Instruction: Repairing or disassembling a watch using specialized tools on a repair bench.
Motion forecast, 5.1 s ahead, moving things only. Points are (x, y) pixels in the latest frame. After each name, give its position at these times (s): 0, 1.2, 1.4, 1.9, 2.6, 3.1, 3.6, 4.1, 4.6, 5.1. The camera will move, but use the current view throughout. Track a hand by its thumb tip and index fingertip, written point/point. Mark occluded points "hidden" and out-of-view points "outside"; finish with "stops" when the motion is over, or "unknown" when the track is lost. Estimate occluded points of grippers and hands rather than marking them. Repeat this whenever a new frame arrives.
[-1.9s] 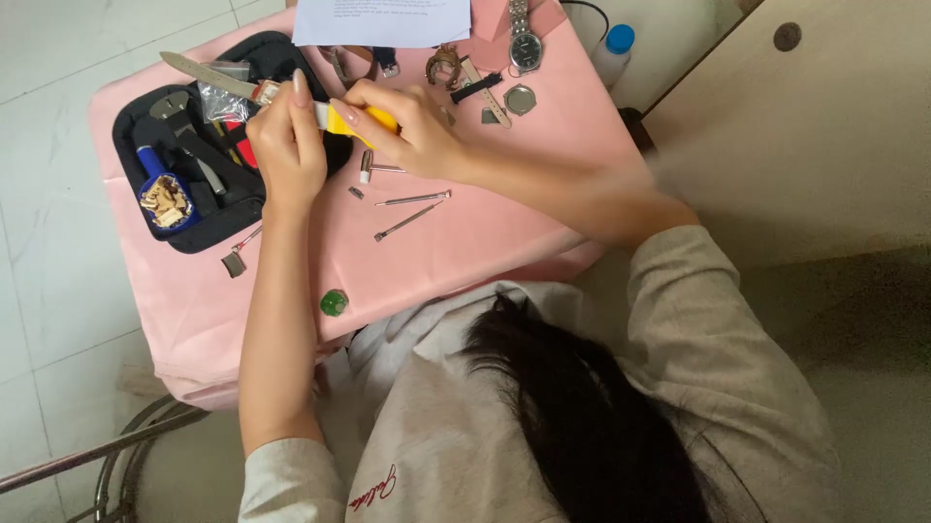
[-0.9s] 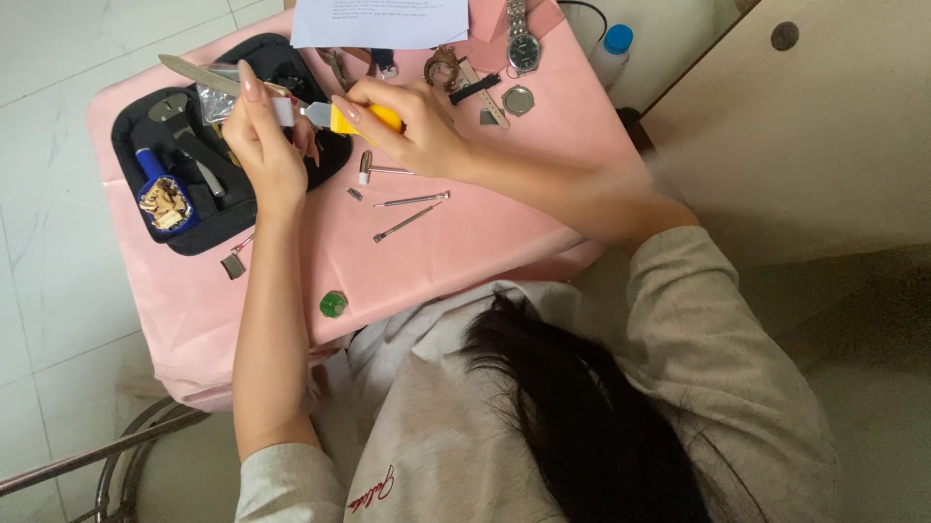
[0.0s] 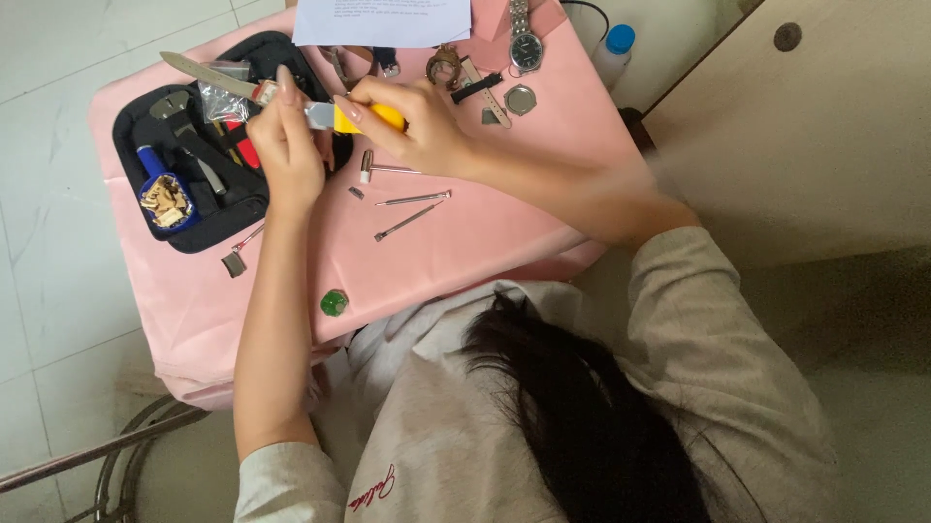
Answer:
yellow-handled case opener knife: (355, 116) (354, 117) (357, 124) (359, 128) (350, 118) (352, 120) (353, 101) (347, 109) (326, 126) (335, 73)
left hand: (285, 88)/(310, 142) (290, 90)/(307, 138) (301, 94)/(314, 138) (309, 102)/(317, 137) (293, 120)/(329, 112) (305, 120)/(322, 115) (300, 95)/(318, 114) (282, 86)/(303, 107) (267, 74)/(288, 96) (252, 75)/(284, 55)
right hand: (348, 106)/(359, 119) (344, 105)/(360, 122) (347, 113)/(360, 128) (352, 115)/(358, 124) (347, 131)/(353, 106) (358, 108)/(344, 94) (358, 82)/(338, 72) (335, 132)/(331, 78) (331, 158)/(313, 137) (338, 112)/(324, 62)

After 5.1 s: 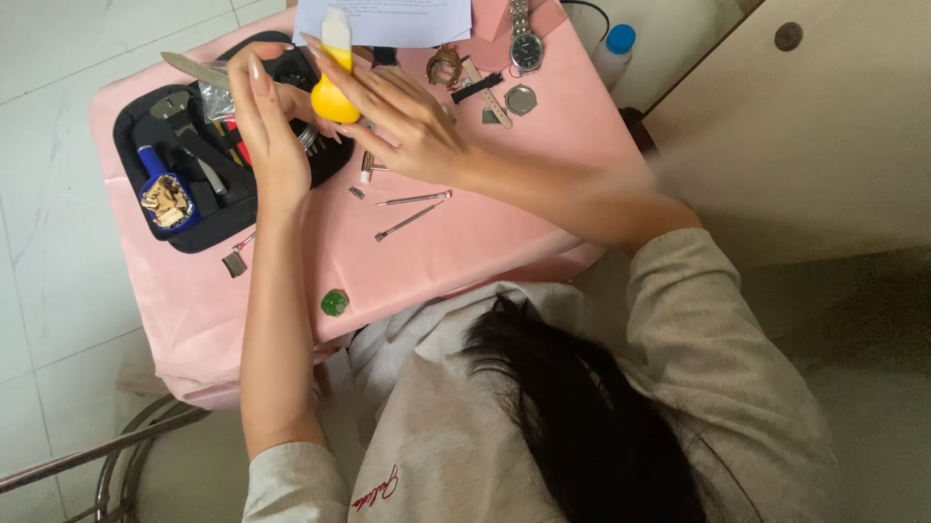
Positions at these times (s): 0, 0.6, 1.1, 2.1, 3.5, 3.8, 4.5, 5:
yellow-handled case opener knife: (336, 73) (290, 74) (188, 116) (239, 136) stops
left hand: (254, 75)/(285, 55) (246, 71)/(270, 94) (128, 93)/(133, 114) (117, 135)/(93, 158) (129, 133)/(125, 116) (124, 135)/(118, 111) (137, 122)/(132, 119) (115, 125)/(129, 125)
right hand: (339, 112)/(325, 62) (352, 142)/(317, 74) (361, 133)/(323, 57) (357, 136)/(321, 72) (349, 149)/(327, 84) stops

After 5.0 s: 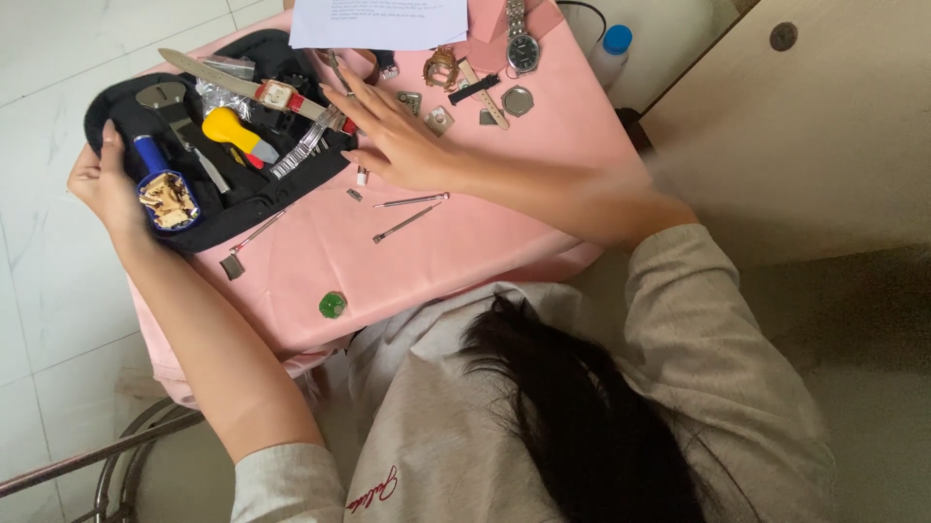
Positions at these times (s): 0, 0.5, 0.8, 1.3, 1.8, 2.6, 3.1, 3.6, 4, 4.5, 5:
silver precision screwdriver: (413, 200) (413, 200) (413, 200) (413, 200) (413, 200) (413, 200) (404, 203) (411, 198) (411, 197) (400, 195) (386, 171)
left hand: (111, 126)/(125, 127) (114, 125)/(121, 159) (141, 128)/(137, 135) (89, 149)/(78, 138) (73, 161)/(60, 141) (284, 126)/(274, 139) (352, 209)/(342, 201) (360, 209)/(346, 200) (361, 207)/(358, 207) (344, 213)/(347, 196) (361, 210)/(359, 201)
right hand: (345, 151)/(324, 87) (347, 150)/(324, 87) (348, 150)/(324, 90) (331, 140)/(314, 88) (584, 343)/(605, 412) (361, 189)/(378, 177) (403, 204)/(402, 195) (406, 206)/(400, 199) (408, 208)/(400, 201) (407, 200)/(396, 196) (382, 154)/(370, 170)

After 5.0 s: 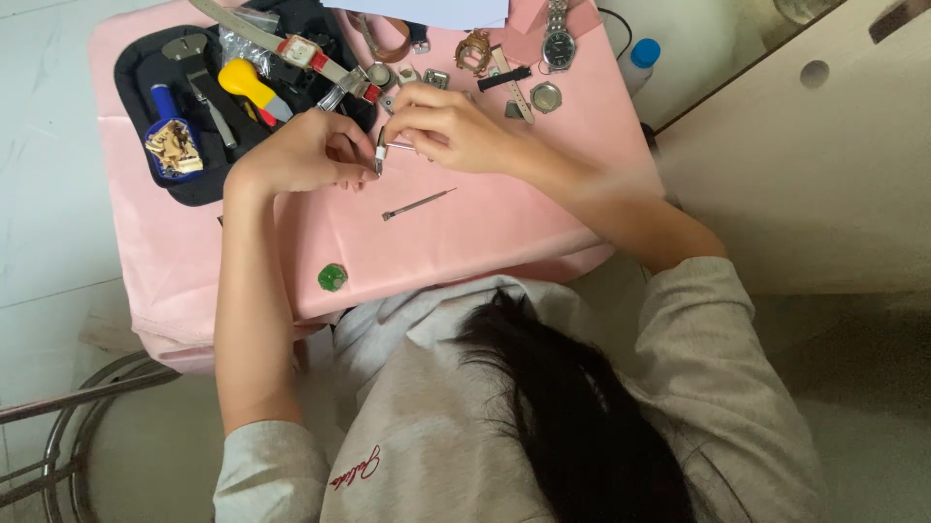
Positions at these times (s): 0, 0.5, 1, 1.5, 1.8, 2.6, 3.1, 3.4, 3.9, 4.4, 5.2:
silver precision screwdriver: (404, 142) (405, 147) (402, 147) (442, 102) (441, 100) (445, 102) (452, 91) (451, 99) (458, 83) (461, 83) (461, 95)
left hand: (373, 178)/(371, 169) (380, 180)/(373, 171) (372, 167)/(379, 157) (350, 69)/(333, 39) (358, 71)/(337, 46) (361, 83)/(348, 45) (366, 89)/(354, 40) (370, 89)/(359, 50) (369, 87)/(350, 51) (370, 91)/(333, 76) (371, 89)/(335, 75)
right hand: (405, 124)/(390, 139) (400, 125)/(379, 128) (403, 130)/(378, 128) (416, 90)/(397, 76) (416, 92)/(399, 71) (427, 86)/(402, 74) (427, 83)/(409, 76) (434, 82)/(407, 74) (434, 76)/(411, 70) (437, 78)/(410, 73) (434, 84)/(411, 77)

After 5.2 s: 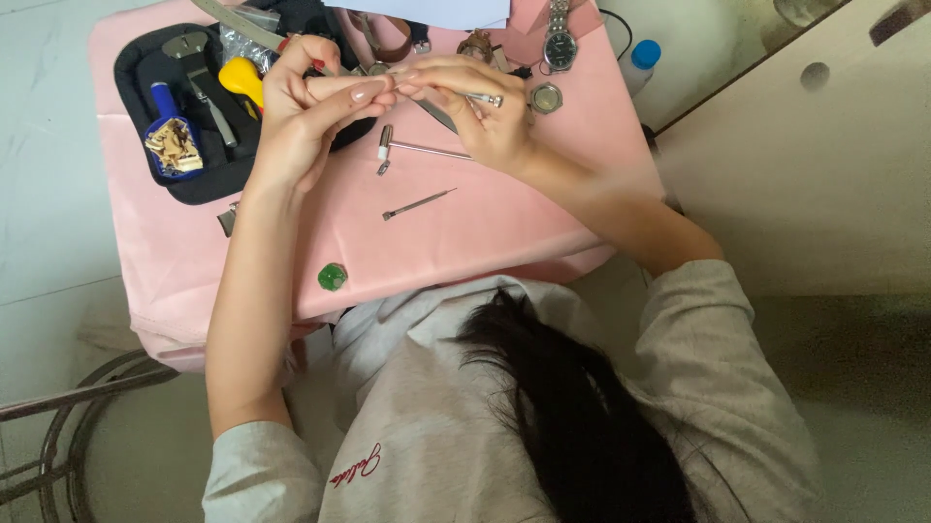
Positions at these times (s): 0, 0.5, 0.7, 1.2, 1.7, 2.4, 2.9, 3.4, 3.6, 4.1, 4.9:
silver precision screwdriver: (463, 94) (462, 97) (462, 103) (467, 79) (495, 291) (480, 320) (481, 319) (482, 316) (478, 329) (484, 319) (489, 300)
left hand: (372, 88)/(336, 74) (367, 82)/(339, 56) (371, 89)/(346, 68) (368, 85)/(343, 61) (386, 270)/(363, 276) (389, 299)/(353, 315) (396, 304)/(366, 314) (386, 309)/(368, 318) (385, 310)/(361, 319) (396, 310)/(366, 316) (392, 305)/(367, 314)
right hand: (435, 83)/(413, 76) (442, 80)/(414, 72) (434, 88)/(409, 74) (441, 75)/(416, 69) (447, 283)/(412, 269) (450, 318)/(420, 287) (458, 323)/(420, 293) (454, 324)/(418, 302) (452, 335)/(418, 310) (463, 331)/(422, 305) (463, 313)/(419, 299)

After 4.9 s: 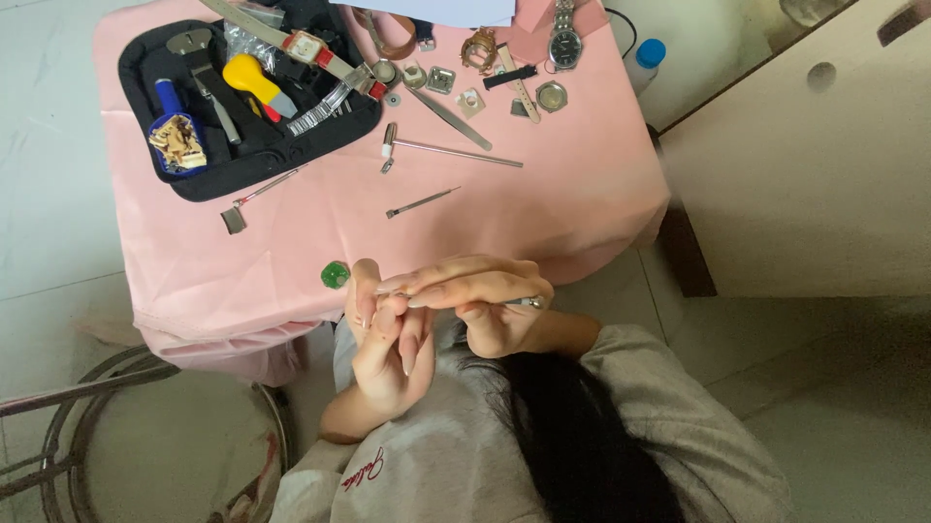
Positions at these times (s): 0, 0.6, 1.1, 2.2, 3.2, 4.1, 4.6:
left hand: (393, 304)/(368, 313) (395, 303)/(368, 315) (390, 297)/(369, 308) (396, 295)/(371, 304) (395, 290)/(374, 290) (400, 291)/(374, 302) (403, 293)/(382, 309)

